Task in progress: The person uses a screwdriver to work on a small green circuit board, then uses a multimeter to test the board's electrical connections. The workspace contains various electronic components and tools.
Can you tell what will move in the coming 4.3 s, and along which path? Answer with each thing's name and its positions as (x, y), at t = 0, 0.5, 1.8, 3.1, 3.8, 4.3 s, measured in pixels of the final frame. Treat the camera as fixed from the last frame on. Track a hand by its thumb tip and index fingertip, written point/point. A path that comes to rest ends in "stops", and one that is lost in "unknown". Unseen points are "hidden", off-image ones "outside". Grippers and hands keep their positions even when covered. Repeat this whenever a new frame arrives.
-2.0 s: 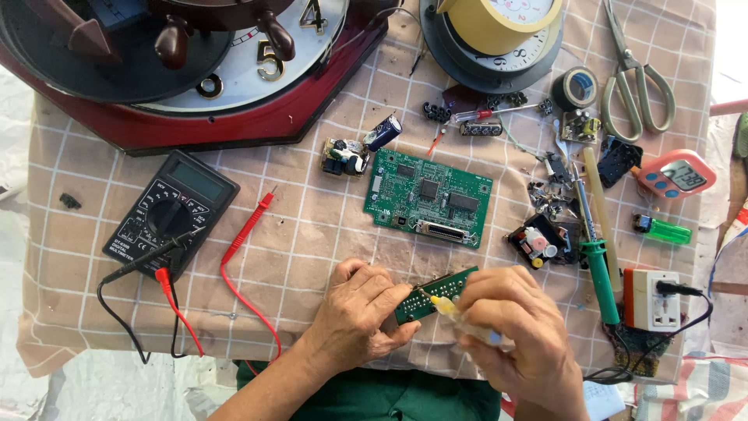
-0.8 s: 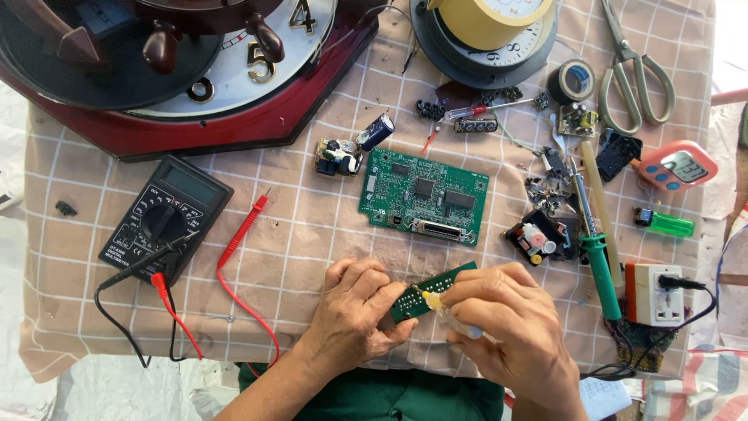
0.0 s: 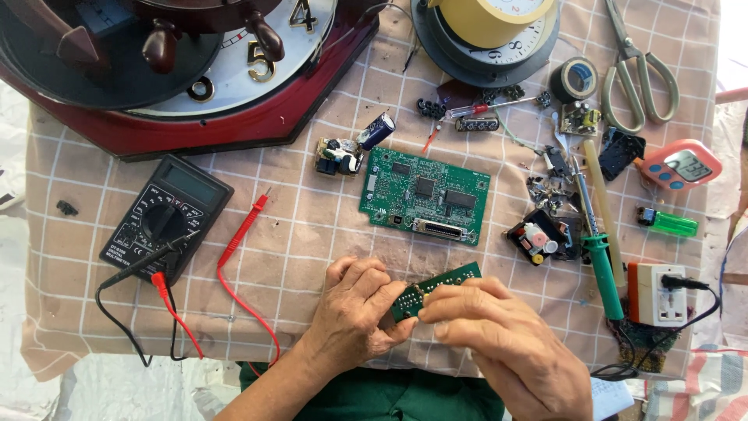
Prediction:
small narrow green circuit board: (432, 289) (422, 296) (419, 298) (445, 288) (451, 294) (445, 291)
yellow and clear screwdriver: (425, 312) (449, 312) (458, 324) (411, 386) (527, 361) (480, 314)
right hand: (474, 344)/(433, 341) (462, 350)/(443, 317) (490, 328)/(451, 328) (420, 379)/(409, 371) (534, 396)/(538, 368) (500, 336)/(507, 316)

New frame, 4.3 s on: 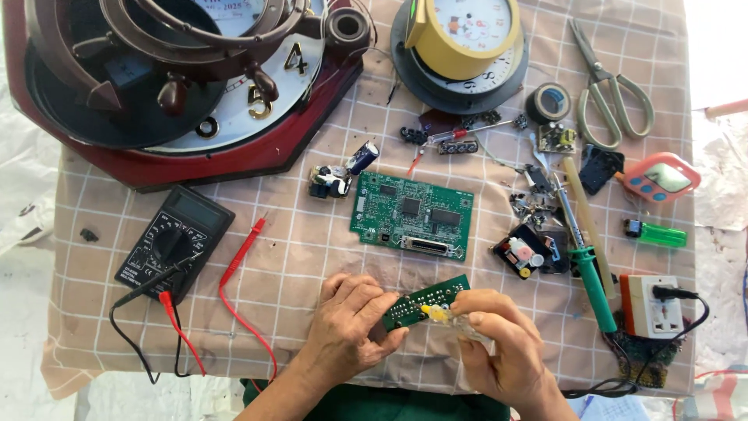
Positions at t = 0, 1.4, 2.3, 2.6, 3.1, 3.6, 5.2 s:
small narrow green circuit board: (425, 302) (393, 312) (406, 309) (405, 312) (401, 314) (443, 300) (438, 294)
yellow and clear screwdriver: (450, 319) (427, 324) (446, 345) (445, 319) (439, 323) (533, 318) (517, 361)
left hand: (408, 326)/(396, 297) (401, 326)/(391, 295) (408, 324)/(397, 299) (408, 326)/(402, 299) (404, 325)/(405, 298) (429, 328)/(413, 286) (419, 322)/(406, 306)
right hand: (469, 340)/(475, 321) (420, 328)/(399, 316) (450, 341)/(423, 338) (430, 333)/(435, 307) (416, 321)/(424, 308) (514, 322)/(514, 306) (521, 374)/(530, 356)

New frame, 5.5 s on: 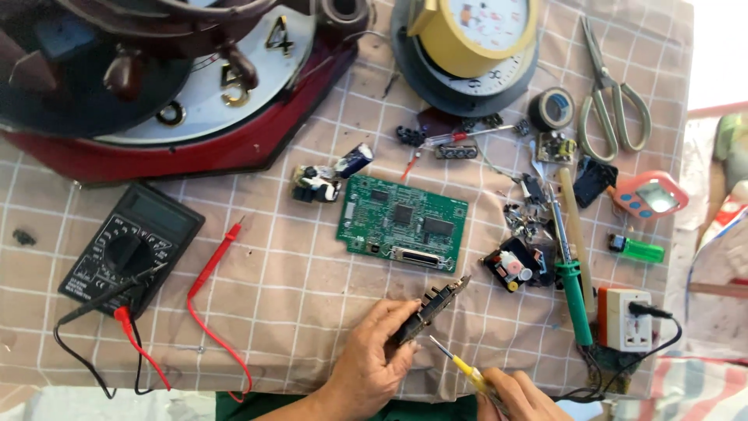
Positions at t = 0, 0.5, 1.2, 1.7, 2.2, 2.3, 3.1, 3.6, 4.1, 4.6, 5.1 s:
small narrow green circuit board: (430, 310) (424, 313) (423, 311) (425, 309) (425, 310) (426, 309) (430, 310) (423, 303) (424, 306) (420, 302) (417, 301)
yellow and clear screwdriver: (475, 377) (472, 380) (472, 377) (471, 379) (471, 378) (471, 378) (457, 366) (455, 361) (456, 365) (449, 359) (453, 358)
left hand: (414, 345)/(420, 303) (407, 342)/(414, 307) (406, 341)/(415, 309) (408, 341)/(416, 309) (408, 341)/(417, 309) (409, 341)/(418, 308) (408, 342)/(415, 315) (404, 344)/(408, 312) (403, 342)/(408, 313) (403, 338)/(404, 310) (400, 339)/(402, 308)
right hand: (482, 387)/(484, 369) (470, 378)/(470, 363) (473, 380)/(473, 361) (473, 375)/(472, 362) (474, 374)/(473, 361) (471, 374)/(472, 362) (468, 373)/(451, 369) (458, 368)/(459, 350) (446, 379)/(453, 353) (449, 368)/(445, 358) (450, 359)/(459, 347)

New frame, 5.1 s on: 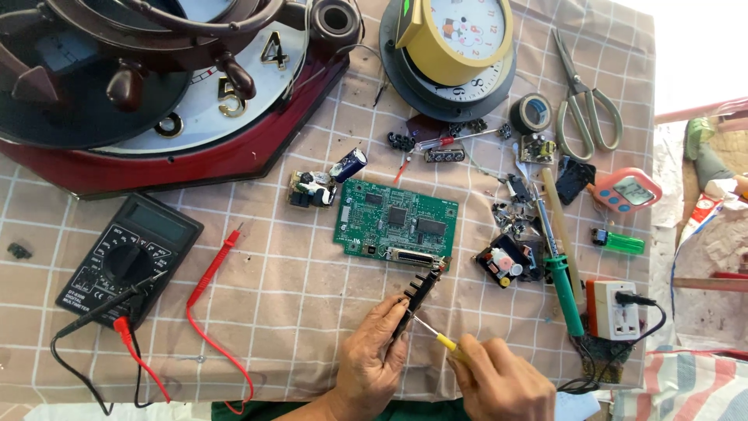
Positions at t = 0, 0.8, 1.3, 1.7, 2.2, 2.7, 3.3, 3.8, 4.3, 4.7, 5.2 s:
small narrow green circuit board: (418, 296) (421, 304) (403, 309) (399, 316) (406, 338) (382, 346) (382, 348) (380, 347) (393, 345) (393, 340) (414, 332)
yellow and clear screwdriver: (456, 350) (493, 363) (480, 320) (476, 332) (476, 332) (476, 332) (476, 332) (476, 332) (476, 332) (476, 332) (473, 324)
left hand: (404, 334)/(405, 303) (404, 333)/(407, 299) (373, 335)/(379, 301) (375, 351)/(372, 305) (384, 368)/(384, 322) (386, 373)/(388, 325) (387, 374)/(389, 327) (388, 373)/(389, 326) (389, 372)/(390, 327) (390, 369)/(392, 325) (385, 360)/(384, 315)
right hand: (453, 350)/(461, 338) (492, 373)/(481, 346) (473, 328)/(478, 304) (491, 265)/(496, 262) (440, 344)/(433, 341) (391, 347)/(385, 344) (392, 345)/(383, 344) (391, 345)/(383, 343) (386, 353)/(387, 328) (381, 348)/(386, 335) (483, 350)/(493, 325)

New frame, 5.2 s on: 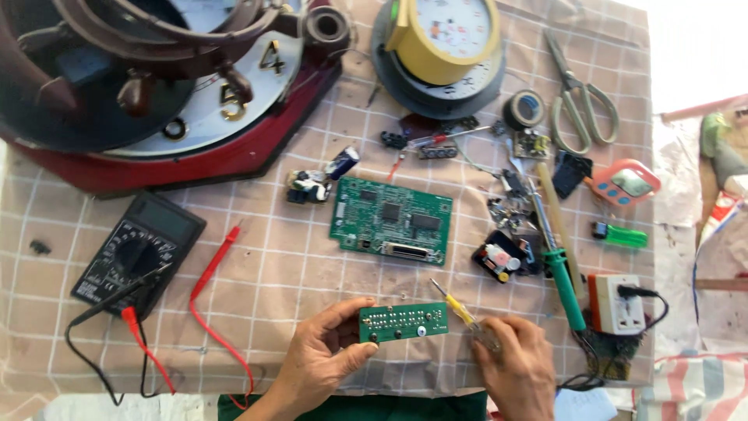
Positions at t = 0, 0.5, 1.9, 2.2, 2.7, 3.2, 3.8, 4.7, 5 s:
small narrow green circuit board: (403, 322) (447, 339) stops
yellow and clear screwdriver: (469, 318) (552, 393) (496, 373) (494, 372) (490, 367) (492, 358) stops
left hand: (374, 348)/(374, 306) (419, 355)/(423, 313) (425, 361)/(432, 319) (425, 362)/(431, 319) (425, 362)/(432, 319) (424, 360)/(432, 319) (421, 356)/(429, 316) stops
right hand: (479, 344)/(489, 319) outside/(611, 403) (519, 398)/(530, 385) (518, 395)/(526, 381) (530, 393)/(519, 380) (523, 378)/(523, 365) (526, 378)/(514, 347) (530, 370)/(514, 350) (529, 371)/(512, 359)

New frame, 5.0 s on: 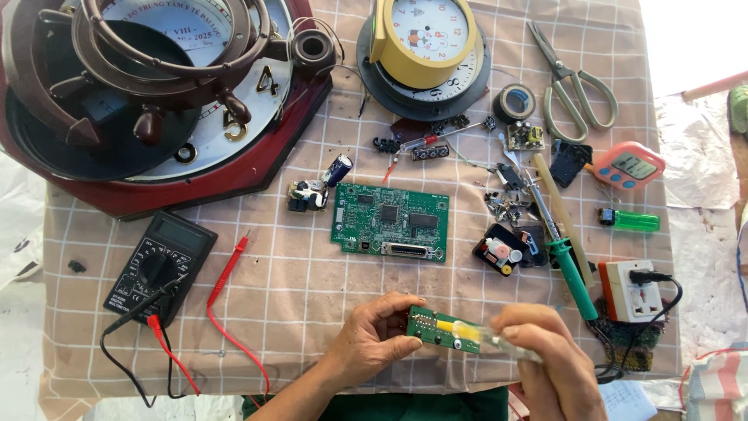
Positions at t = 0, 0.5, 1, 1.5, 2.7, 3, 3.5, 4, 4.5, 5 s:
small narrow green circuit board: (443, 330) (444, 331) (444, 330) (445, 330) (448, 329) (451, 337) (444, 318) (440, 307) (443, 308) (438, 300)
yellow and clear screwdriver: (483, 337) (476, 340) (476, 338) (472, 338) (485, 352) (488, 360) (483, 372) (481, 368) (478, 377) (479, 383)
left hand: (420, 343)/(426, 307) (420, 344)/(426, 308) (420, 344)/(426, 307) (419, 342)/(426, 305) (428, 347)/(433, 311) (431, 359)/(437, 319) (425, 356)/(427, 316) (424, 345)/(423, 312) (429, 349)/(429, 321) (428, 351)/(430, 333)
right hand: (518, 352)/(502, 342) (511, 357)/(498, 348) (515, 355)/(498, 350) (512, 353)/(498, 342) (495, 375)/(497, 348) (505, 368)/(500, 363) (497, 377)/(494, 373) (496, 374)/(490, 367) (486, 385)/(491, 379) (482, 384)/(487, 378)

